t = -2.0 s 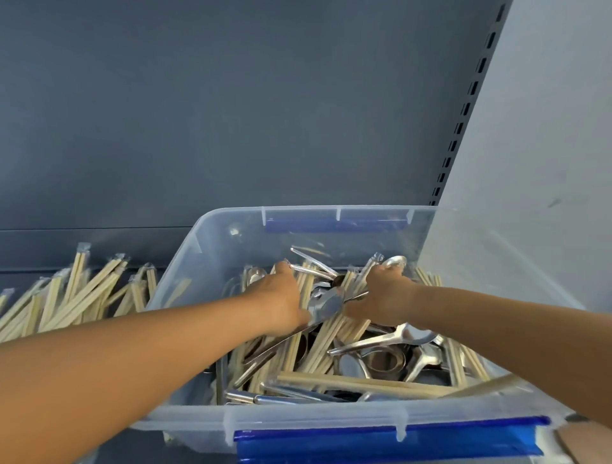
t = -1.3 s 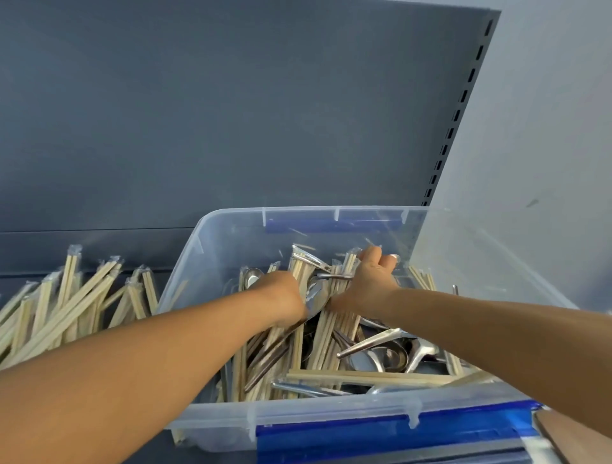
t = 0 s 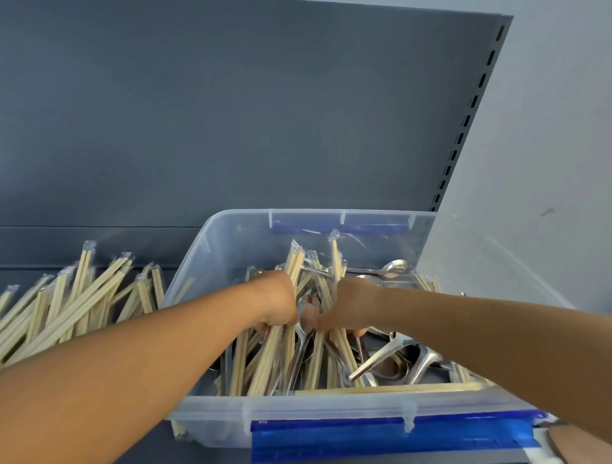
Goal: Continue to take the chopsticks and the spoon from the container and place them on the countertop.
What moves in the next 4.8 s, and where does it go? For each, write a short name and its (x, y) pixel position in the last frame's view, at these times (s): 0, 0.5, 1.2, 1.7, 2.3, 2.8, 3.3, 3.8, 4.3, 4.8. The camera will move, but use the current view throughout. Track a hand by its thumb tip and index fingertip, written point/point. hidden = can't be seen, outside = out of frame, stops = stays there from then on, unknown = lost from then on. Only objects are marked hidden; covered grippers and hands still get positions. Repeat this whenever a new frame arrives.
bunch of wrapped chopsticks: (277, 320) (262, 277) (94, 225) outside outside hidden hidden hidden hidden hidden
bunch of wrapped chopsticks: (339, 311) (345, 264) (243, 195) (103, 294) (96, 353) hidden hidden hidden hidden hidden
bunch of metal spoons: hidden hidden hidden hidden hidden hidden hidden (304, 339) (364, 318) (345, 332)
bunch of metal spoons: hidden hidden hidden hidden hidden hidden hidden (396, 336) (405, 309) (401, 321)
left hand: (290, 318)/(279, 313) (282, 250)/(276, 248) (149, 175)/(150, 185) (31, 270)/(26, 278) (42, 264)/(37, 273) (226, 262)/(218, 248) (308, 313)/(293, 293) (311, 326)/(305, 309) (375, 270)/(366, 272) (351, 338)/(330, 313)
right hand: (303, 317)/(342, 325) (335, 252)/(329, 254) (201, 148)/(197, 163) (71, 274)/(81, 280) (71, 261)/(87, 274) (251, 251)/(259, 242) (373, 290)/(359, 275) (416, 338)/(410, 327) (410, 289)/(405, 292) (398, 352)/(384, 294)

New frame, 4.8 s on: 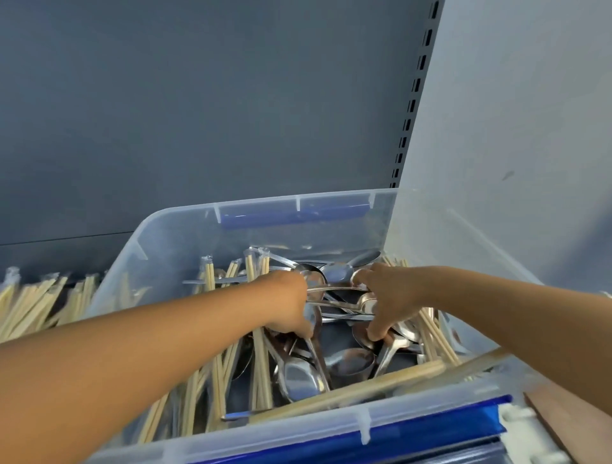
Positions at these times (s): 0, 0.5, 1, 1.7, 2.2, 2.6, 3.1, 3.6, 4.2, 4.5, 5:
bunch of metal spoons: (311, 325) (315, 324) (319, 321) (303, 319) (298, 305) (302, 286) (269, 247) outside hidden outside outside
bunch of metal spoons: (368, 306) (358, 307) (360, 300) (366, 283) (370, 305) (371, 278) (345, 241) (145, 199) outside outside outside
left hand: (316, 332)/(295, 306) (296, 327)/(318, 277) (343, 341)/(313, 274) (299, 319)/(293, 319) (295, 309)/(293, 316) (306, 282)/(301, 291) (273, 239)/(271, 254) (25, 190)/outside outside outside outside
right hand: (365, 339)/(350, 279) (365, 343)/(338, 285) (358, 323)/(344, 273) (347, 286)/(354, 285) (340, 305)/(346, 291) (350, 273)/(357, 288) (314, 233)/(325, 248) (90, 179)/(116, 215) unknown

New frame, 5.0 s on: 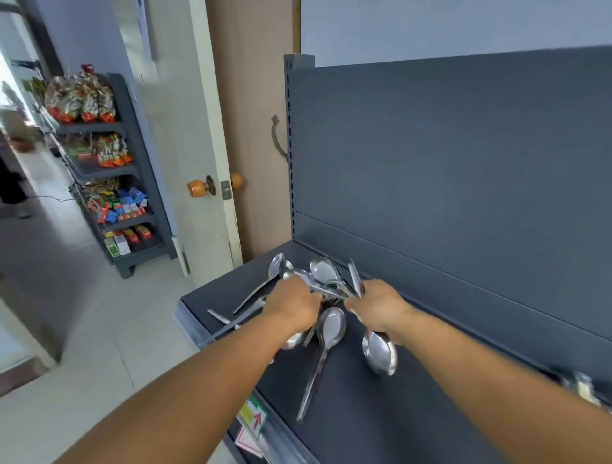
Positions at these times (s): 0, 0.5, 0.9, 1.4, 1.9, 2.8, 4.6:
bunch of metal spoons: (308, 320) (309, 341) hidden hidden hidden hidden hidden
bunch of metal spoons: (363, 311) (360, 343) hidden hidden hidden hidden hidden
left hand: (316, 292)/(307, 306) (317, 322)/(307, 305) (417, 422)/(394, 377) unknown
right hand: (350, 303)/(353, 307) (339, 317)/(338, 297) (437, 424)/(438, 363) unknown

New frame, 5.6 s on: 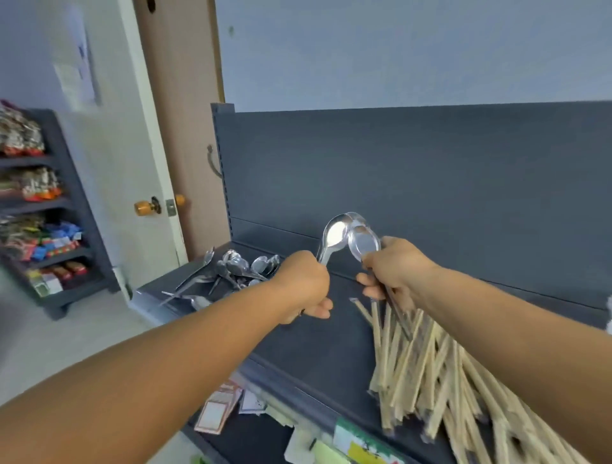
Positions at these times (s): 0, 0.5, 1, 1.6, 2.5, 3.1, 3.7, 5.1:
bunch of metal spoons: (325, 254) (262, 266) (251, 279) hidden hidden hidden hidden hidden
bunch of metal spoons: (378, 268) (312, 272) (294, 260) (285, 257) hidden hidden hidden hidden
left hand: (318, 274)/(323, 282) (255, 276)/(258, 262) (239, 276)/(243, 266) (291, 291)/(292, 282) outside outside outside outside
right hand: (367, 256)/(360, 253) (305, 274)/(305, 265) (294, 270)/(292, 256) (305, 292)/(311, 271) outside outside outside outside

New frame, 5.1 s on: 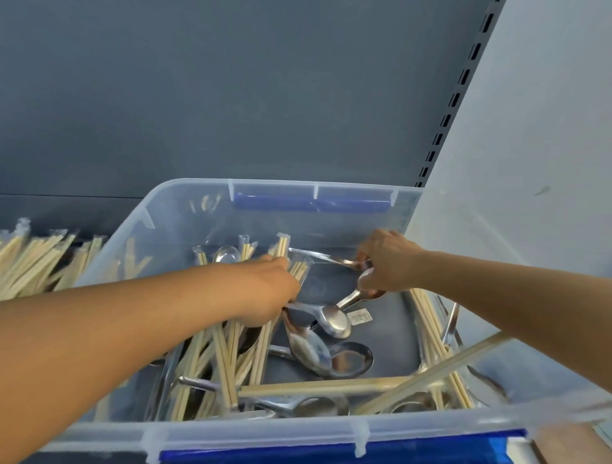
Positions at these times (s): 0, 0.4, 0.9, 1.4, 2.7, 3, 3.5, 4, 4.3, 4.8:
bunch of metal spoons: (306, 311) (303, 286) (327, 214) (144, 148) outside outside hidden hidden hidden hidden
bunch of metal spoons: (363, 277) (372, 299) (393, 254) (287, 194) outside outside outside stops
left hand: (273, 302)/(287, 303) (274, 270)/(283, 280) (309, 223)/(307, 229) (140, 162)/(126, 179) outside outside outside outside outside (212, 283)/(198, 276)
right hand: (357, 281)/(355, 257) (356, 296)/(351, 284) (385, 255)/(384, 252) (283, 195)/(278, 202) outside outside outside outside outside (256, 273)/(258, 239)

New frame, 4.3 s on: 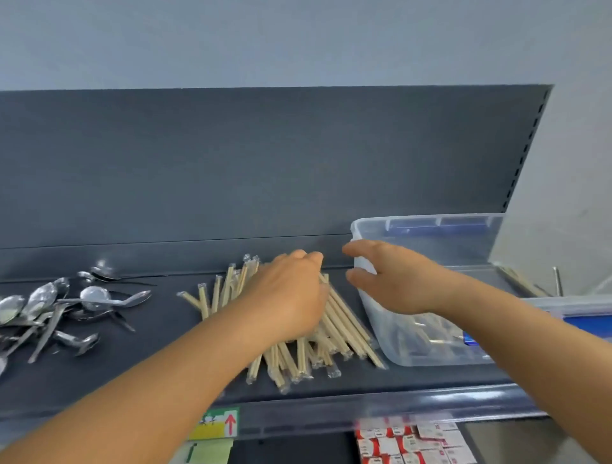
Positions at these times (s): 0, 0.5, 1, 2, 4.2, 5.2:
bunch of wrapped chopsticks: (428, 294) (428, 294) (417, 297) (413, 306) (231, 305) hidden
bunch of wrapped chopsticks: (453, 285) (453, 285) (453, 285) (457, 293) (328, 288) hidden
left hand: (328, 272)/(324, 253) (429, 263)/(417, 261) (432, 303)/(403, 287) (419, 305)/(407, 304) (238, 278)/(234, 270) (437, 256)/(418, 246)
right hand: (348, 265)/(342, 250) (452, 255)/(436, 243) (443, 285)/(443, 289) (436, 296)/(439, 251) (299, 257)/(298, 254) (449, 251)/(437, 252)

